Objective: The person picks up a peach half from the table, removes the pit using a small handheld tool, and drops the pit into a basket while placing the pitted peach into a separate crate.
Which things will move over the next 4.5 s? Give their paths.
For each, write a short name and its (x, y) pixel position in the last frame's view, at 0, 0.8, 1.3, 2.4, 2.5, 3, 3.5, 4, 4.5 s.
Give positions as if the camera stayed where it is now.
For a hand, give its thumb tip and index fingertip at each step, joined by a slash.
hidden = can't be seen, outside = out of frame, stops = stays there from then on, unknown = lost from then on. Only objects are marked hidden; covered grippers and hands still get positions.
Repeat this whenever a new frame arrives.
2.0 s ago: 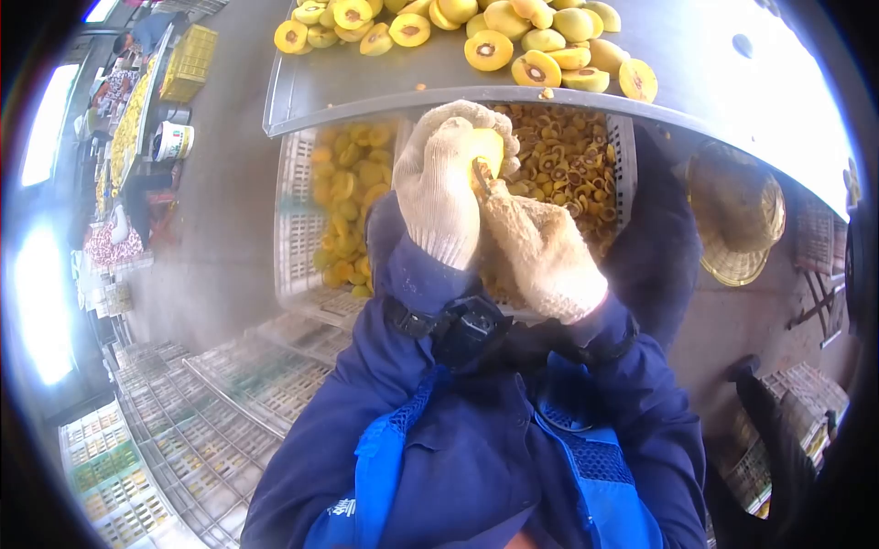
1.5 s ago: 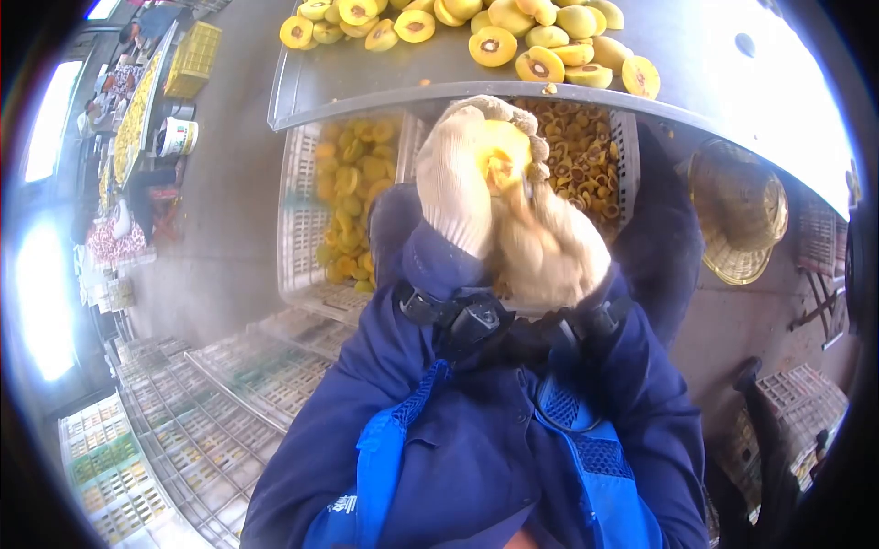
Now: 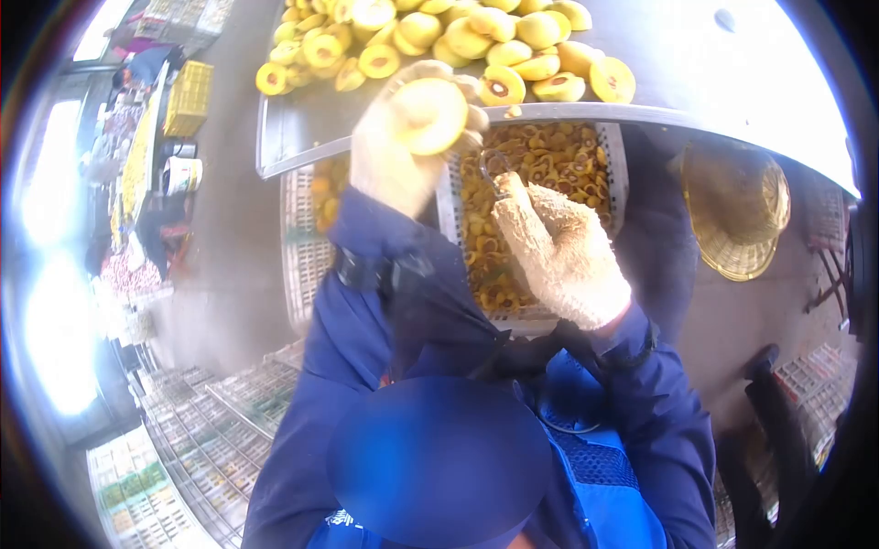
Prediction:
metal loop pitting tool: (496, 170) (438, 210) (473, 209) (481, 265) (493, 260) (539, 217) (449, 194) (433, 214) (441, 205)
yellow peach half: (429, 115) (428, 198) (426, 198) (447, 229) (426, 222) hidden hidden hidden hidden
yellow peach half: (501, 86) (501, 86) (501, 86) (501, 86) (501, 86) (510, 85) (416, 179) (416, 217) (421, 207)
left hand: (414, 89)/(445, 76) (389, 182)/(432, 154) (376, 187)/(424, 148) (417, 165)/(466, 189) (403, 168)/(449, 182) (514, 84)/(494, 72) (373, 149)/(415, 118) (389, 203)/(423, 172) (394, 200)/(416, 161)
right hand: (504, 207)/(495, 214) (440, 249)/(433, 267) (471, 243)/(460, 262) (508, 279)/(488, 321) (494, 267)/(508, 311) (538, 236)/(541, 260) (453, 247)/(443, 235) (430, 260)/(429, 257) (439, 243)/(437, 245)

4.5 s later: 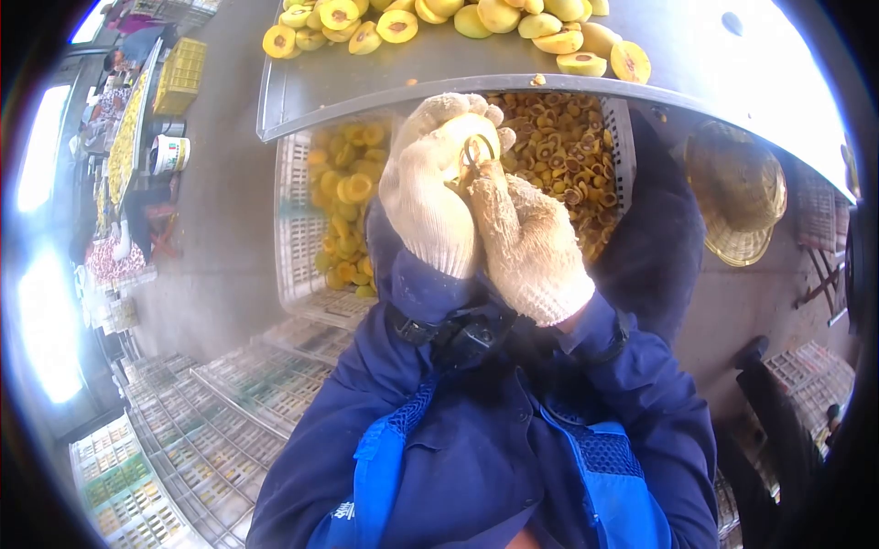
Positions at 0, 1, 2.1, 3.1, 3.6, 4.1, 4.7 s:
metal loop pitting tool: (479, 152) (492, 199) (579, 170) (483, 168) (543, 214) (596, 173) (573, 110)
yellow peach half: (467, 147) (489, 154) hidden hidden hidden hidden hidden
yellow peach half: hidden hidden (493, 14) (478, 156) hidden hidden hidden
yellow peach half: hidden hidden hidden (540, 20) (540, 20) (540, 18) (519, 155)
left hand: (436, 138)/(458, 104) (446, 92)/(497, 119) (516, 47)/(515, 40) (439, 84)/(502, 120) (436, 119)/(431, 116) (536, 40)/(543, 16) (528, 154)/(532, 110)
right hand: (479, 190)/(469, 196) (488, 232)/(483, 226) (586, 178)/(572, 219) (503, 194)/(513, 253) (547, 223)/(555, 252) (601, 177)/(584, 208) (547, 145)/(537, 132)

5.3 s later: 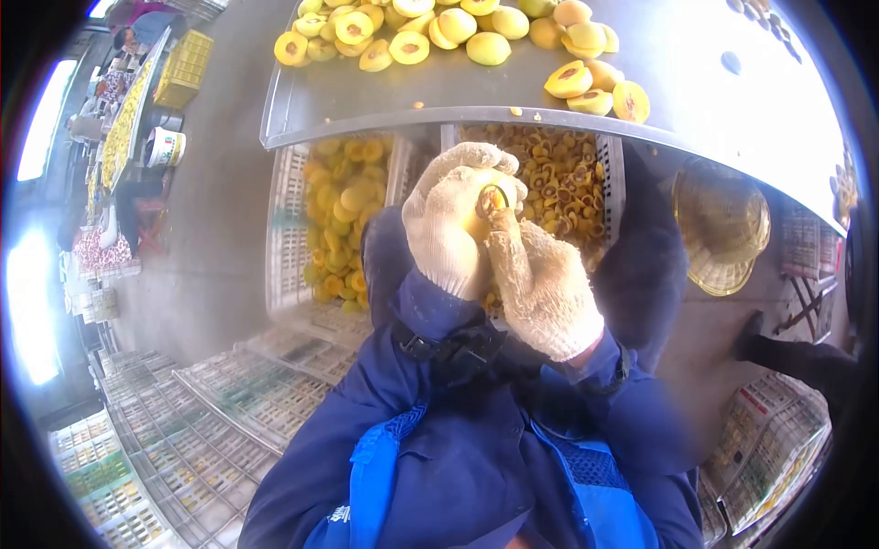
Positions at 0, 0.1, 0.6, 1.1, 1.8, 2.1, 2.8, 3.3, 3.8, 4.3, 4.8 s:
metal loop pitting tool: (494, 203) (495, 204) (532, 193) (522, 217) (505, 284) (523, 246) (602, 208) (625, 155) (506, 233) (500, 236) (480, 287)
yellow peach half: (488, 202) (490, 202) (531, 185) (524, 200) (523, 211) (464, 208) hidden hidden hidden hidden hidden
yellow peach half: (569, 80) (569, 80) (569, 80) (569, 80) (569, 80) (569, 80) (585, 84) (573, 161) (487, 230) (488, 235) (500, 243)
left hand: (476, 177)/(494, 161) (474, 178)/(494, 160) (506, 141)/(535, 176) (511, 152)/(539, 183) (500, 152)/(537, 178) (425, 176)/(470, 172) (573, 98)/(571, 70) (561, 156)/(585, 132) (446, 192)/(492, 171) (467, 211)/(499, 195) (490, 188)/(532, 220)
right hand: (498, 257)/(483, 222) (495, 258)/(480, 227) (540, 211)/(515, 268) (541, 225)/(517, 266) (535, 306)/(507, 318) (535, 282)/(537, 278) (597, 238)/(591, 226) (610, 203)/(608, 175) (501, 288)/(494, 256) (493, 282)/(483, 250) (506, 285)/(496, 334)

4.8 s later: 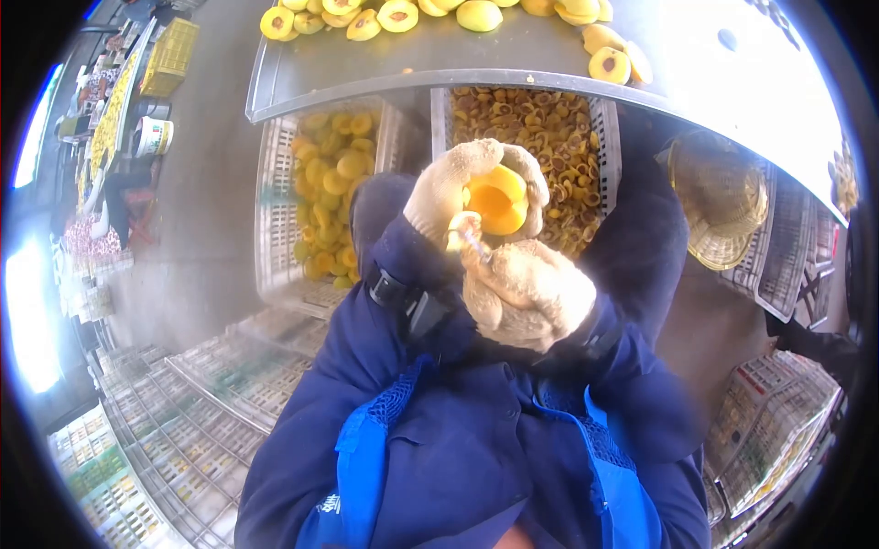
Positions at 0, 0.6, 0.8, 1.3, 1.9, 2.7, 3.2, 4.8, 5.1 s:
metal loop pitting tool: (474, 243) (573, 196) (565, 193) (604, 164) (487, 179) (435, 215) (451, 215) (529, 213) (565, 187)
yellow peach half: (610, 66) (610, 66) (610, 66) (567, 39) (471, 148) (431, 208) (445, 214) (373, 165) hidden
left hand: (482, 141)/(527, 176) (345, 130)/(339, 102) (542, 39)/(536, 18) (571, 29)/(564, 28) (424, 100)/(485, 79) (401, 172)/(449, 167) (446, 165)/(475, 176) (363, 126)/(358, 100) (617, 38)/(615, 23)
right hand: (502, 240)/(492, 295) (586, 201)/(558, 248) (576, 206)/(555, 244) (604, 197)/(581, 200) (481, 256)/(467, 222) (441, 266)/(426, 242) (466, 252)/(443, 224) (542, 214)/(528, 268) (572, 192)/(556, 236)

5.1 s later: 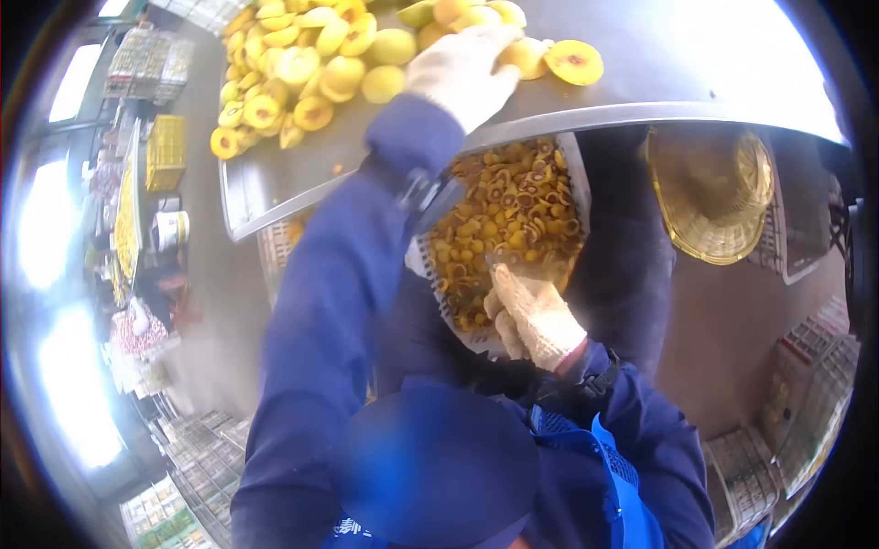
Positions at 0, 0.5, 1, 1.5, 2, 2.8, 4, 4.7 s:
metal loop pitting tool: (494, 262) (484, 246) (388, 318) (386, 333) (385, 346) (547, 242) (446, 309) (471, 270)
orange-yellow peach half: (522, 58) (420, 178) (395, 287) (387, 280) (405, 318) hidden hidden hidden
yellow peach half: (574, 62) (574, 62) (574, 62) (574, 62) (574, 62) (578, 66) (432, 240) hidden
left hand: (514, 60)/(510, 39) (385, 158)/(439, 153) (343, 329)/(386, 287) (348, 311)/(390, 285) (327, 318)/(390, 316) (584, 68)/(571, 37) (377, 207)/(440, 203) (328, 106)/(301, 96)
right hand: (500, 268)/(495, 315) (483, 317)/(471, 276) (406, 384)/(381, 359) (401, 338)/(386, 394) (395, 344)/(390, 387) (545, 260)/(524, 284) (469, 324)/(464, 364) (473, 288)/(492, 289)

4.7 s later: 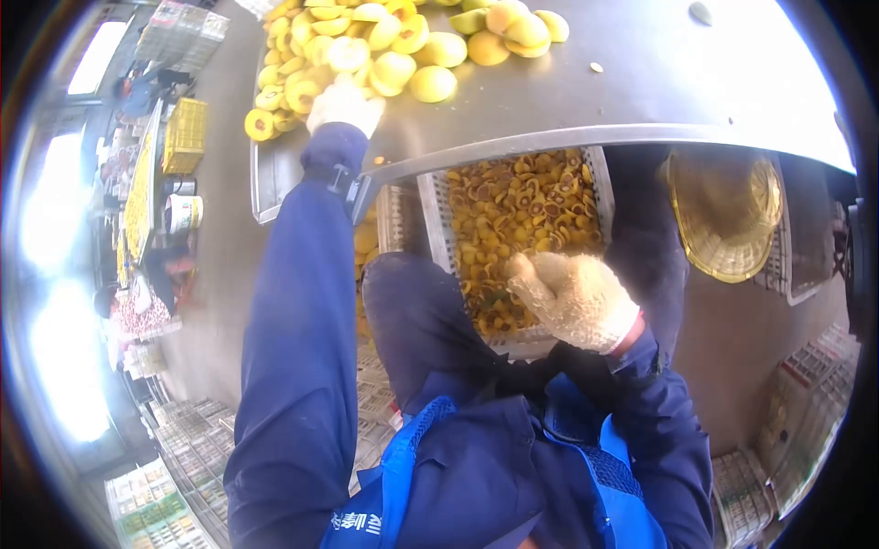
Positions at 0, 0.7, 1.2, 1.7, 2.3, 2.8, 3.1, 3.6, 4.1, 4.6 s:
metal loop pitting tool: (514, 264) (438, 234) (465, 299) (502, 267) (457, 258) (439, 260) (455, 259) (469, 256) (440, 269) (461, 266)
yellow peach half: (327, 107) (432, 230) (459, 254) hidden hidden hidden hidden hidden hidden hidden
yellow peach half: (349, 114) (349, 114) (349, 114) (327, 121) (394, 226) (424, 257) (439, 249) (430, 235) (441, 261) (455, 256)
left hand: (376, 99)/(348, 86) (382, 190)/(437, 197) (439, 197)/(475, 230) (326, 129)/(315, 122) (349, 191)/(393, 177) (388, 240)/(420, 215) (420, 232)/(433, 225) (396, 222)/(429, 202) (403, 236)/(442, 228) (430, 229)/(468, 223)
right hand: (516, 279)/(530, 284) (451, 296)/(427, 244) (486, 286)/(488, 341) (505, 279)/(523, 298) (454, 293)/(451, 290) (441, 311)/(435, 284) (453, 296)/(446, 278) (468, 277)/(464, 295) (459, 315)/(439, 289) (460, 295)/(472, 307)

